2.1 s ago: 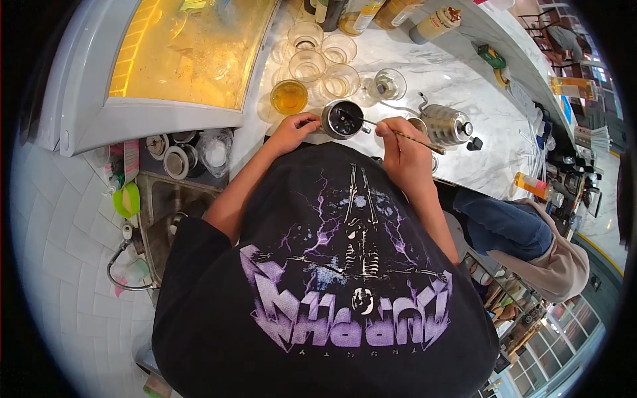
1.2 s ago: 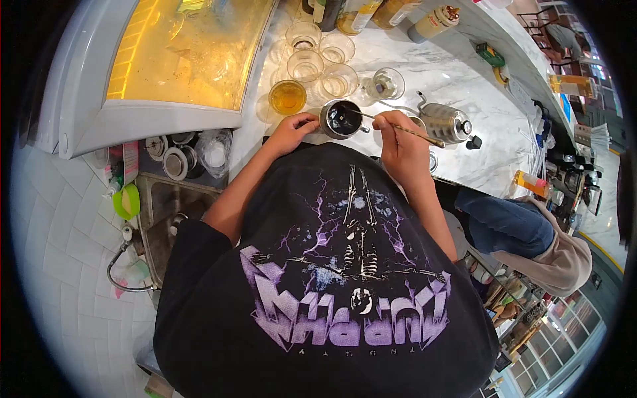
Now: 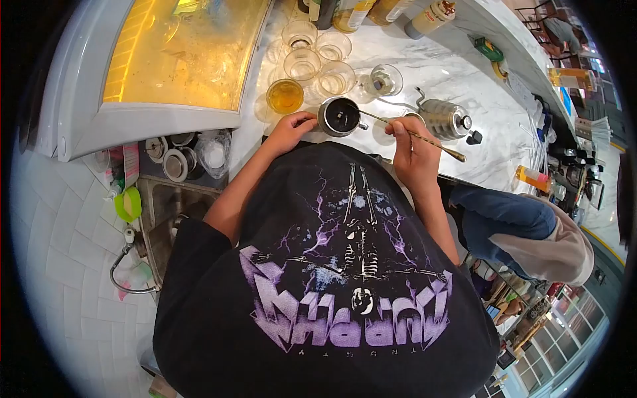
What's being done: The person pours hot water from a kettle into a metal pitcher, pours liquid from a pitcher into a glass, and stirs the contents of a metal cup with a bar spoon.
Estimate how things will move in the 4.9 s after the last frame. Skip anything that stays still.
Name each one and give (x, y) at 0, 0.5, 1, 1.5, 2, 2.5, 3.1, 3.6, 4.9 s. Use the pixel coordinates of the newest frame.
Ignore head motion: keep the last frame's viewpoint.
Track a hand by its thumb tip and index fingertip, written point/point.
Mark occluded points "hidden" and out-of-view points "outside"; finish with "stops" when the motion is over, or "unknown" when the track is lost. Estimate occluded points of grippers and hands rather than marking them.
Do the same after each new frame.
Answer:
long metal bar spoon: (404, 130) (407, 132) (445, 118) (432, 67) (423, 61) stops
steel coffee filter cup with handle: (339, 116) (339, 116) (339, 116) (339, 116) (339, 116) (339, 116) (339, 116) (339, 116) (356, 108)
right hand: (396, 126)/(395, 128) (395, 125)/(394, 128) (470, 121)/(455, 119) (443, 58)/(433, 63) (425, 51)/(420, 58) (427, 56)/(422, 62) (366, 127)/(365, 123) (362, 125)/(360, 136) (380, 121)/(374, 132)

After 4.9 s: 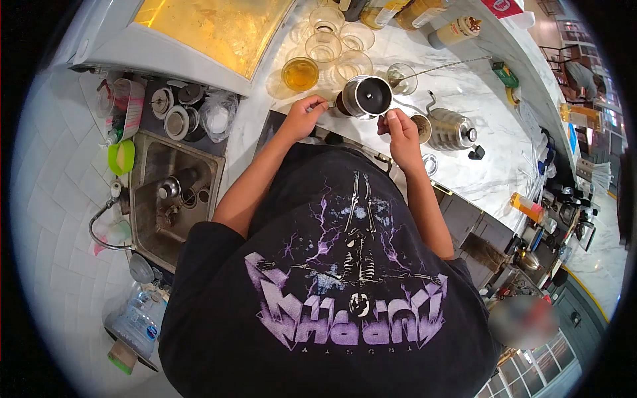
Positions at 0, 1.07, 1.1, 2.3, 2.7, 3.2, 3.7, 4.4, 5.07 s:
long metal bar spoon: (439, 68) (439, 68) (439, 68) (439, 68) (439, 68) (439, 68) (440, 65) (421, 83) (445, 74)
steel coffee filter cup with handle: (368, 97) (354, 97) (354, 97) (349, 102) stops
right hand: (390, 113)/(382, 123) (376, 110)/(370, 121) (375, 110)/(370, 121) (369, 114)/(365, 124) (368, 114)/(364, 122) (461, 76)/(456, 78) (448, 57)/(440, 60) (434, 76)/(422, 81) (460, 68)/(450, 71)

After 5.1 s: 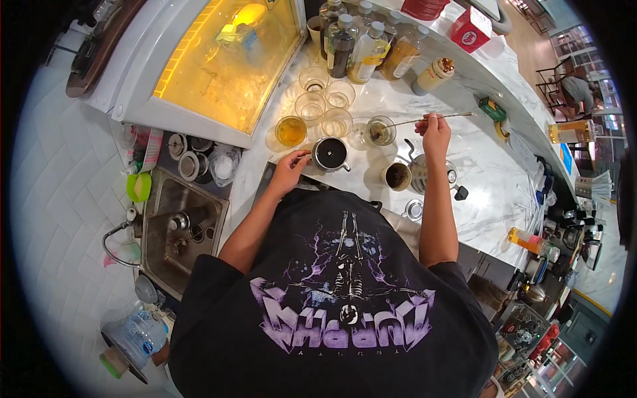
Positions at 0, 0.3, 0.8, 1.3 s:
steel coffee filter cup with handle: (329, 154) (329, 154) (345, 155) (357, 153)
left hand: (307, 158)/(310, 153) (312, 161)/(315, 156) (323, 163)/(326, 159) (334, 163)/(336, 157)
right hand: (433, 113)/(424, 117) (427, 109)/(421, 115) (425, 119)/(425, 124) (430, 133)/(427, 134)

